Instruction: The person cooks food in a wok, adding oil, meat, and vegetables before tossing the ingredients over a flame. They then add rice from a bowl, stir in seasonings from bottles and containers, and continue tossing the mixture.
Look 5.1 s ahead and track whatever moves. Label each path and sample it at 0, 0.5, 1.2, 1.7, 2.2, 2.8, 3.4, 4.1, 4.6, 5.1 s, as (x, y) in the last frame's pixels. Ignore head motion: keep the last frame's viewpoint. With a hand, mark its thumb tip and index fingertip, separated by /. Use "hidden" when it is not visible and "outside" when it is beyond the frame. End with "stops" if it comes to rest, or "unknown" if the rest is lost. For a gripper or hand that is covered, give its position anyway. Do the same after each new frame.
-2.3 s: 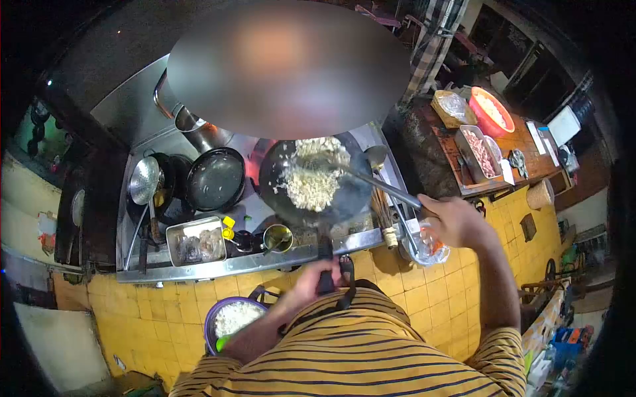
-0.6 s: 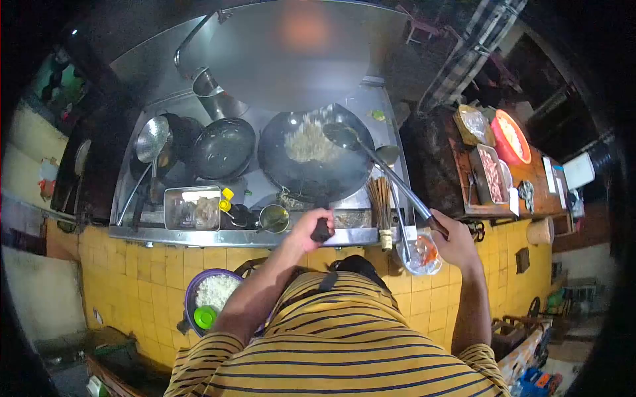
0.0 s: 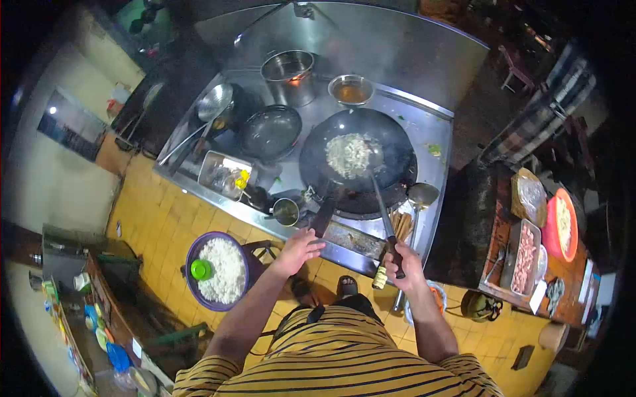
black wok: (357, 155) (320, 205) hidden hidden hidden hidden hidden hidden hidden hidden
long metal ladle: (382, 206) (340, 259) outside outside outside outside outside stops
left hand: (312, 232)/(318, 231) (313, 292)/(319, 282) outside outside outside outside stops
right hand: (399, 244)/(395, 245) (357, 315)/(351, 312) outside outside outside outside outside outside outside outside

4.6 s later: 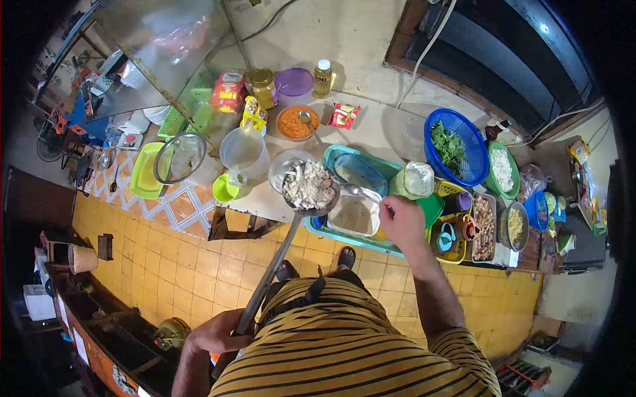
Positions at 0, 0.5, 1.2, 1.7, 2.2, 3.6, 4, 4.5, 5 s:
long metal ladle: (279, 256) (274, 253) (272, 244) (391, 261) (419, 265) (380, 269) (375, 270) (401, 260) (430, 237)
small metal seasoning spoon: (365, 195) (360, 217) stops
sauce bottle with orange cap: (467, 229) (467, 229) (467, 229) (465, 231) (473, 234) (489, 217) (485, 224) (486, 230) (469, 234)
left hand: (251, 341)/(253, 329) (249, 340)/(249, 329) (234, 322)/(234, 314) (351, 345)/(355, 332) (388, 348)/(390, 331) (320, 333)/(328, 320) (313, 329)/(316, 318) (348, 328)/(352, 312) (416, 321)/(412, 304)
right hand: (380, 208)/(382, 210) (377, 220)/(380, 220) (395, 244)/(398, 241) (450, 240)/(467, 226) (459, 238)/(471, 229) (496, 222)/(496, 209) (497, 230)/(495, 216) (467, 236)/(482, 223) (470, 217)/(467, 196)

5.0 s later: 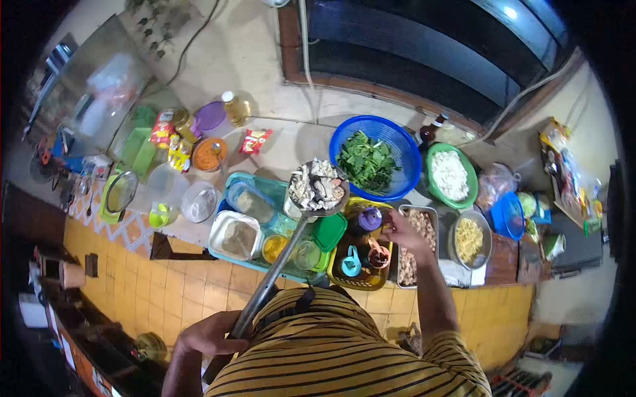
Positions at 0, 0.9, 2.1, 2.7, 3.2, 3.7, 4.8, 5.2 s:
long metal ladle: (278, 264) (279, 278) (252, 249) (239, 304) (134, 352) outside (103, 304) (128, 245)
left hand: (245, 347)/(252, 331) (247, 350)/(259, 331) (221, 330)/(221, 323) (247, 373)/(243, 364) (158, 392)/(160, 387) outside (105, 357)/(108, 353) (113, 308)/(118, 303)
right hand: (380, 237)/(378, 213) (376, 233)/(376, 200) (420, 305)/(425, 300) (422, 236)/(423, 224) (195, 291)/(191, 280) (103, 329)/(97, 326) (167, 226)/(174, 221) (224, 164)/(230, 161)

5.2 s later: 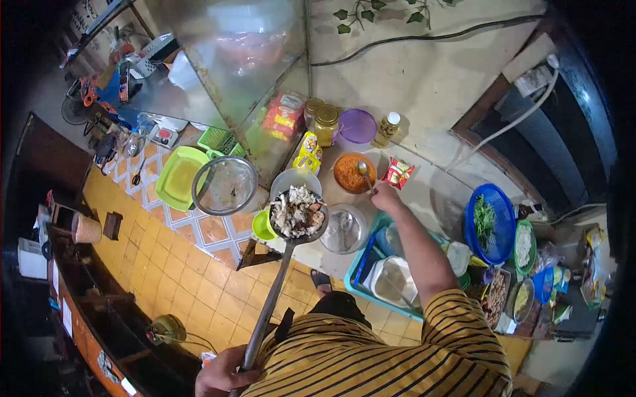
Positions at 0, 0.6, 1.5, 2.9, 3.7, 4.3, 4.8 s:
long metal ladle: (275, 288) (296, 267) (293, 266) (299, 250) (295, 254) (303, 257) (298, 276)
metal chili paste spoon: (367, 177) (371, 168) (375, 167) (369, 162) stops
left hand: (261, 378)/(260, 366) (288, 362)/(286, 347) (285, 351)/(283, 338) (293, 327)/(288, 318) (289, 336)/(286, 325) (302, 330)/(298, 320) (301, 341)/(300, 331)
right hand: (374, 192)/(377, 189) (382, 180)/(379, 182) (386, 179)/(386, 180) (388, 180)/(386, 185) (388, 180)/(388, 179) (384, 187)/(384, 191) (385, 186)/(383, 184)

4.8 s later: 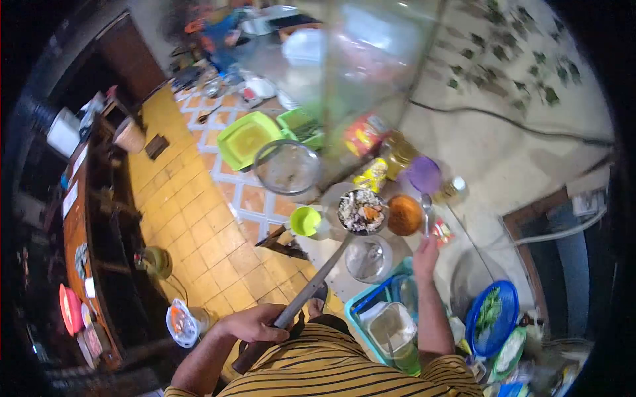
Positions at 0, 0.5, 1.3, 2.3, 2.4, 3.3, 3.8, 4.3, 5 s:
long metal ladle: (318, 279) (171, 395) outside outside outside outside outside outside outside
left hand: (289, 336)/(291, 327) outside outside outside outside outside outside outside outside
right hand: (425, 239)/(424, 237) (233, 337)/(234, 322) outside outside outside outside outside outside outside

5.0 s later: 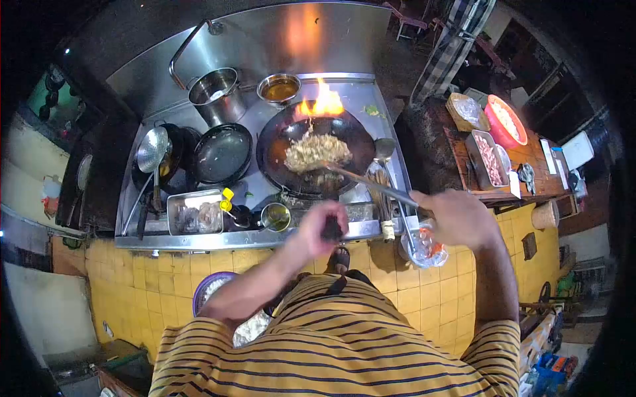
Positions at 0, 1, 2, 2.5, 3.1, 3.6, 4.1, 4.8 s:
black wok: (316, 151) (310, 136) (313, 130) (319, 144) (316, 146) (315, 136) (318, 127) (326, 144)
long metal ladle: (370, 183) (341, 133) (340, 151) (377, 176) (362, 165) (354, 153) (366, 140) (377, 173)
left hand: (340, 214)/(338, 217) (336, 192)/(336, 192) (335, 191)/(335, 194) (337, 214)/(335, 217) (337, 212)/(336, 218) (331, 193)/(332, 194) (329, 188)/(331, 193) (333, 217)/(333, 219)
right hand: (436, 224)/(414, 196) (384, 165)/(373, 149) (382, 175)/(368, 156) (444, 206)/(420, 180) (418, 202)/(404, 180) (389, 173)/(383, 173) (402, 161)/(396, 160) (444, 205)/(427, 182)

